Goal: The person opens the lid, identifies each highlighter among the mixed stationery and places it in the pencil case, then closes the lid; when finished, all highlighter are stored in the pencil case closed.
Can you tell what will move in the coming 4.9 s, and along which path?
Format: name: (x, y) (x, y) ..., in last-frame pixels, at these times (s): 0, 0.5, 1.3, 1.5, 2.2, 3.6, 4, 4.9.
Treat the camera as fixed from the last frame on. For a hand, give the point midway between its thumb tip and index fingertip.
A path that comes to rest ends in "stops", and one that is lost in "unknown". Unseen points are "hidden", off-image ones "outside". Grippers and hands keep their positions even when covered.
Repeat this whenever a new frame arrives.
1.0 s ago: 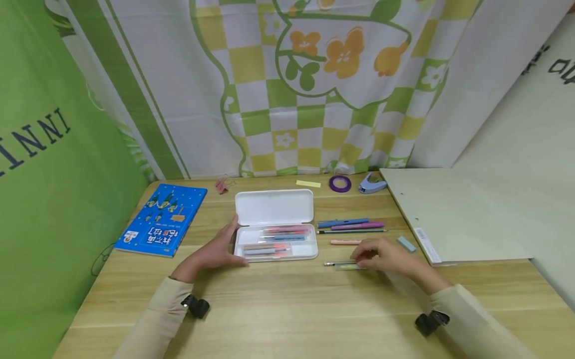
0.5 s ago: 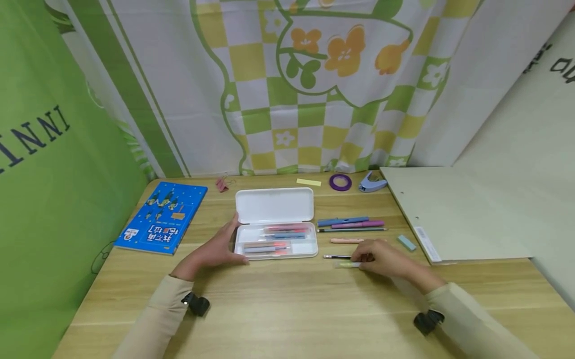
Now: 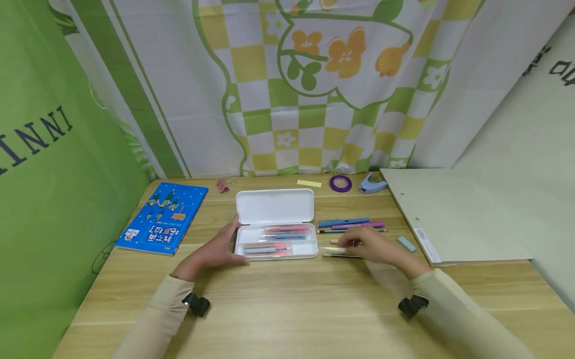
yellow highlighter: (342, 249) (281, 240) (265, 246) stops
peach highlighter: (337, 241) (337, 241) (337, 241) (337, 241) (337, 241) (348, 238) (307, 229) (280, 237)
right hand: (344, 248) (290, 241) (269, 244) (267, 244) (317, 227) (351, 237) (314, 227) (287, 233)

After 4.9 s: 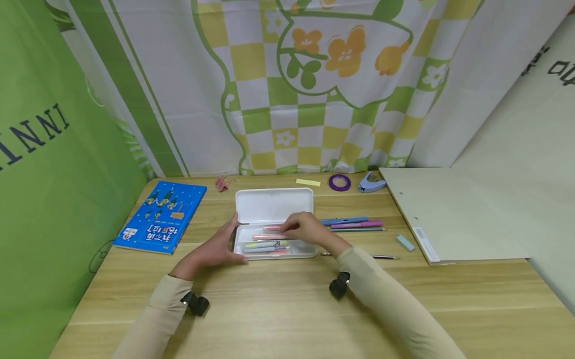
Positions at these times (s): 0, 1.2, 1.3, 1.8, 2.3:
white pencil case: (275, 225) (275, 227) (276, 229) (274, 238) (276, 239)
right hand: (286, 232) (314, 200) (315, 203) (312, 234) (311, 239)

